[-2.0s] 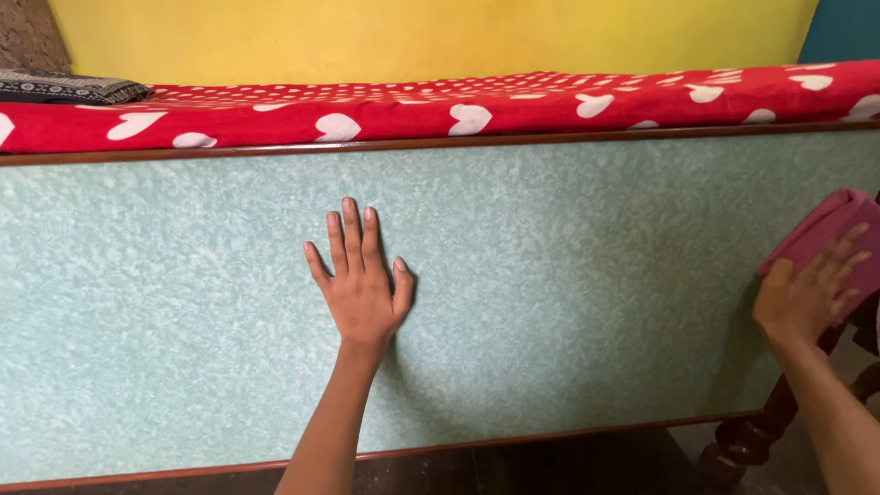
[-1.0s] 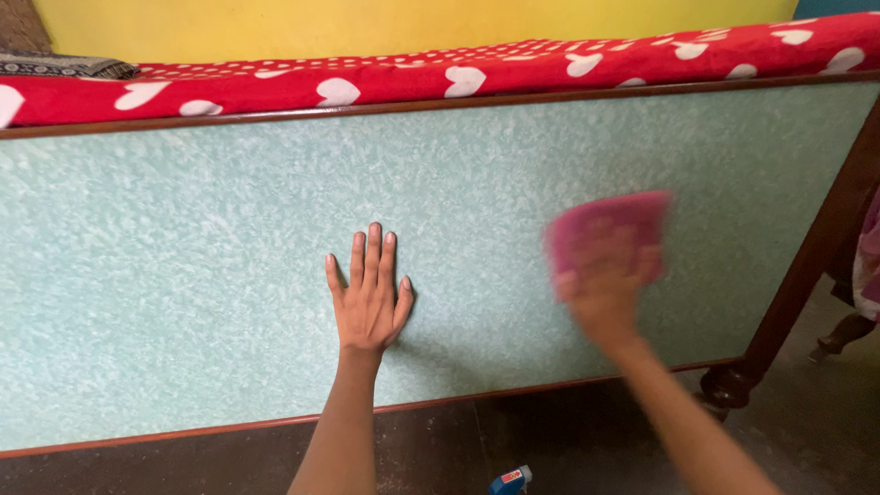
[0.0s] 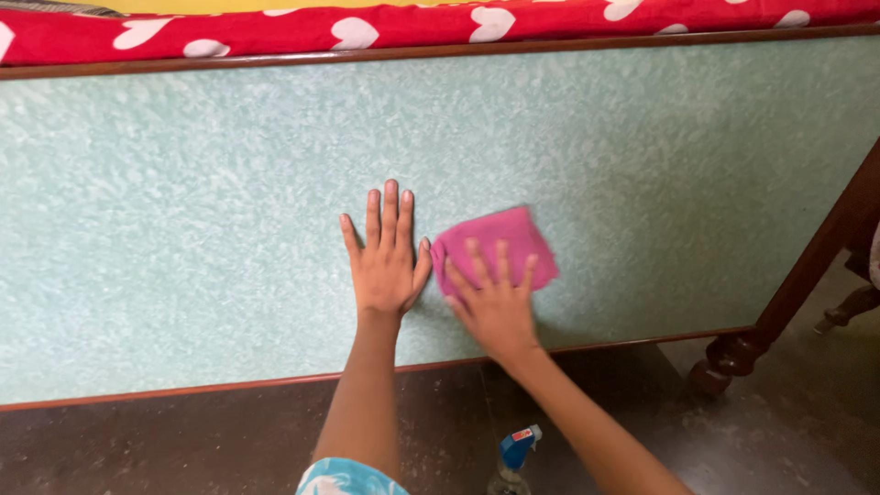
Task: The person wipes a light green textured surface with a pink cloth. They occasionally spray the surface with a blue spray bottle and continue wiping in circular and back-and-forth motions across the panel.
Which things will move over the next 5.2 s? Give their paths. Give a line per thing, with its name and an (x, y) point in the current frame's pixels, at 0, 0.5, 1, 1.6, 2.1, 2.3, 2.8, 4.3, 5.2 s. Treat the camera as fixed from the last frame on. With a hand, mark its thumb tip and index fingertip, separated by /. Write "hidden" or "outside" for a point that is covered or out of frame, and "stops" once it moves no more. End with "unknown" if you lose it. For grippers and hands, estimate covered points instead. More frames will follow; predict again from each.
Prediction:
pink cloth: (494, 256) (708, 208) (788, 207) (506, 267) (722, 259) (762, 262) (568, 289) (554, 321) (759, 309)
left hand: (424, 242)/(404, 193) (427, 237)/(405, 192) (430, 237)/(408, 194) (454, 254)/(420, 217) (430, 290)/(416, 255) (431, 288)/(417, 254) (437, 290)/(417, 255) stops
right hand: (454, 293)/(458, 252) (640, 238)/(683, 189) (737, 217)/(787, 198) (462, 315)/(462, 278) (666, 280)/(710, 244) (713, 281)/(760, 248) (516, 290)/(557, 268) (530, 310)/(569, 309) (750, 297)/(774, 300)

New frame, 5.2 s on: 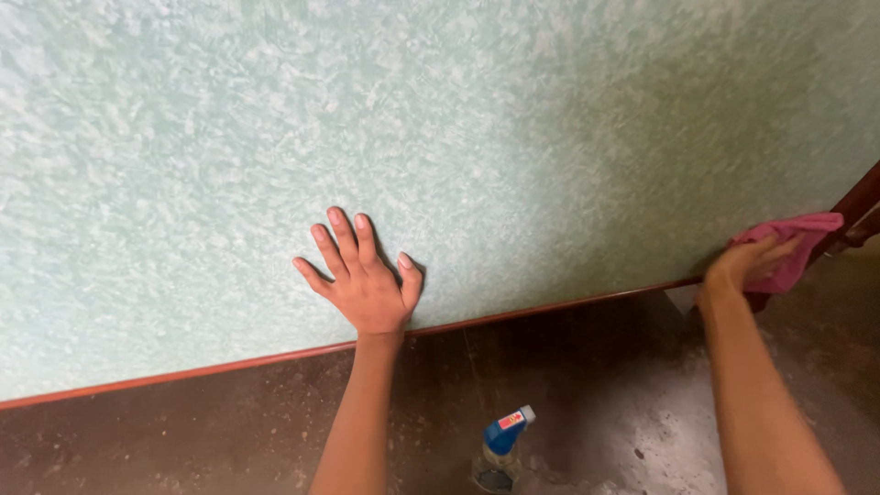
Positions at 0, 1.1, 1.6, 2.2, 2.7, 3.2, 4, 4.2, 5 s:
pink cloth: (784, 249) (508, 292) (530, 290) (749, 265) (528, 297) (743, 237) (512, 253) (522, 255) (477, 340)
left hand: (398, 252)/(355, 215) (399, 251)/(357, 210) (400, 251)/(356, 209) (399, 254)/(355, 216) (402, 254)/(354, 213) (400, 252)/(357, 210) (399, 253)/(351, 212) (399, 261)/(354, 217) (403, 383)/(415, 340)
right hand: (776, 236)/(803, 237) (480, 273)/(528, 272) (503, 272)/(554, 272) (756, 242)/(768, 236) (477, 304)/(529, 280) (740, 211)/(774, 206) (422, 274)/(499, 225) (456, 277)/(501, 230) (494, 371)/(470, 351)

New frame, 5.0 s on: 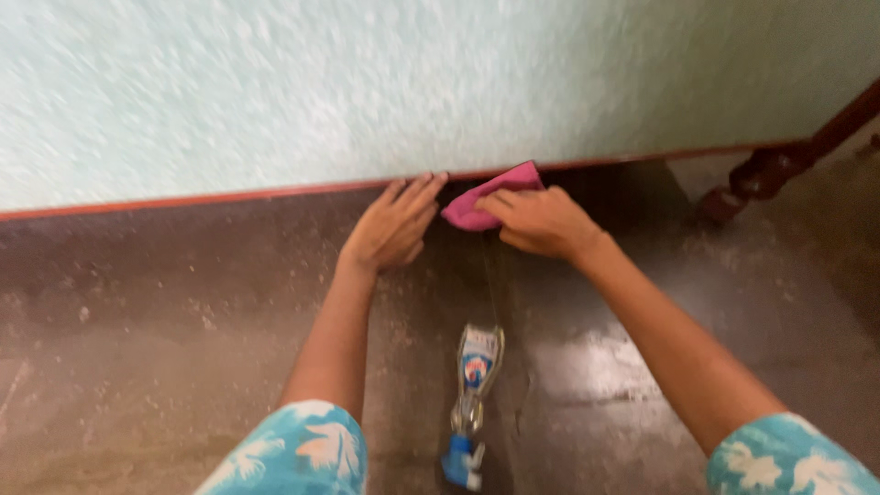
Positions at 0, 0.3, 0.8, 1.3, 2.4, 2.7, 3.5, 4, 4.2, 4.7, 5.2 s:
pink cloth: (492, 198) (548, 261) (548, 273) (545, 272) (561, 252) (558, 250) (466, 235) (448, 227) (440, 215) (548, 62) (584, 80)
clear spray bottle with blue nozzle: (472, 399) (472, 399) (472, 399) (479, 382) (460, 275) (484, 265) (285, 255) (257, 266) (254, 266) stops
left hand: (419, 239)/(433, 200) (428, 277)/(451, 237) (430, 343)/(509, 336) (457, 321)/(494, 324) (461, 271)/(460, 262) (476, 293)/(470, 251) (318, 257)/(275, 243) (291, 268)/(247, 262) (308, 286)/(268, 306) (397, 139)/(382, 129) (330, 93)/(297, 35)
right hand: (506, 228)/(485, 207) (551, 272)/(539, 254) (558, 283)/(545, 266) (556, 282)/(543, 264) (572, 270)/(567, 245) (564, 267)/(561, 241) (474, 252)/(470, 224) (457, 244)/(451, 218) (453, 233)/(438, 194) (559, 83)/(625, 48) (510, 112)/(551, 58)

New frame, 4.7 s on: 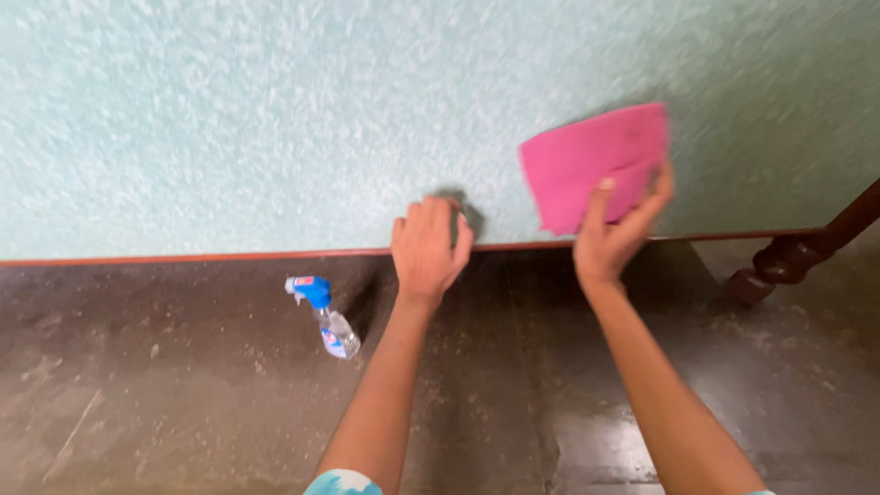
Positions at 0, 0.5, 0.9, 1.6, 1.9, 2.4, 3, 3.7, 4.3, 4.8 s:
pink cloth: (595, 165) (625, 177) (490, 209) (512, 216) (529, 213) (599, 211) (614, 203) (596, 178) (510, 105) (510, 56)
left hand: (463, 218)/(451, 210) (409, 179)/(390, 135) (410, 183)/(390, 145) (415, 185)/(392, 145) (417, 185)/(396, 145) (412, 185)/(388, 144) (413, 184)/(391, 145) (409, 184)/(387, 142) (382, 78)/(387, 9) (413, 39)/outside
right hand: (605, 181)/(661, 157) (559, 199)/(596, 159) (451, 241)/(460, 228) (479, 218)/(528, 192) (496, 226)/(534, 192) (558, 196)/(609, 182) (584, 201)/(626, 178) (584, 182)/(609, 162) (509, 138)/(463, 141) (498, 80)/(474, 66)

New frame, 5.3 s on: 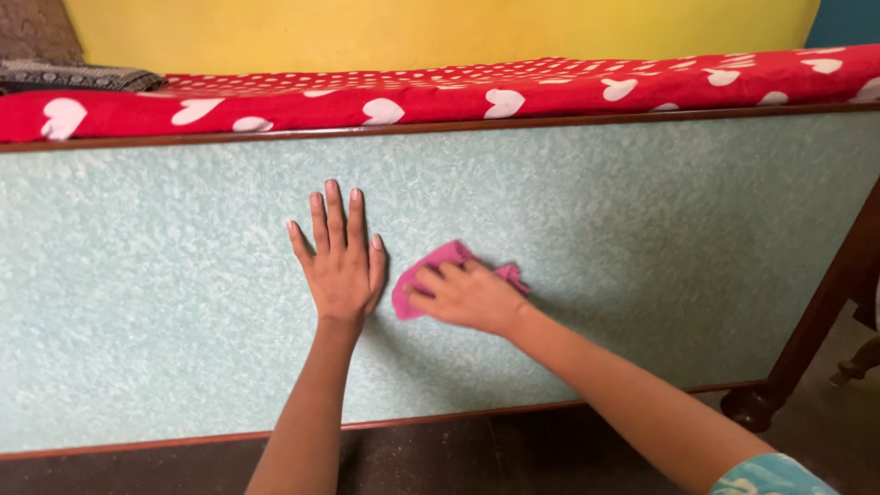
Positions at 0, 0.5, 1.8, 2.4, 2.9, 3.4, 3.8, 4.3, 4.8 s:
pink cloth: (451, 281) (489, 232) (490, 342) (522, 335) (573, 296) (667, 203) (652, 211) (633, 297) (648, 291)
left hand: (377, 238)/(354, 193) (375, 245)/(347, 199) (382, 249)/(350, 201) (391, 243)/(350, 197) (505, 228)/(500, 170) (499, 225)/(494, 171) (514, 232)/(490, 168) (521, 234)/(491, 168) (520, 234)/(489, 167)
right hand: (445, 287)/(428, 279) (483, 237)/(476, 223) (476, 357)/(463, 357) (506, 351)/(496, 349) (565, 309)/(559, 305) (652, 199)/(655, 191) (641, 219)/(646, 199) (620, 318)/(600, 310) (639, 303)/(620, 289)

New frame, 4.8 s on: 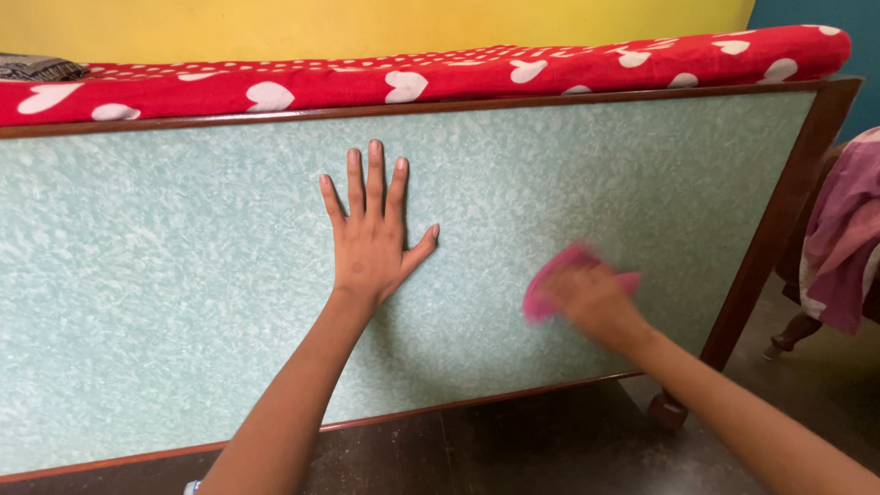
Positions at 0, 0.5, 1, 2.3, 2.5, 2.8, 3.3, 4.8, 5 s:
pink cloth: (572, 282) (612, 185) (541, 153) (376, 204) (376, 288) (387, 334) (429, 368) (521, 287) (554, 174)
left hand: (437, 228)/(399, 159) (440, 228)/(400, 161) (412, 237)/(403, 183) (295, 276)/(260, 222) (299, 280)/(261, 222) (300, 284)/(265, 225) (305, 280)/(258, 224) (390, 321)/(392, 268) (390, 301)/(390, 251)
right hand: (565, 294)/(546, 281) (583, 197)/(586, 182) (523, 156)/(530, 140) (358, 226)/(337, 206) (364, 302)/(355, 294) (379, 346)/(370, 348) (426, 380)/(408, 382) (522, 304)/(490, 314) (544, 185)/(533, 168)

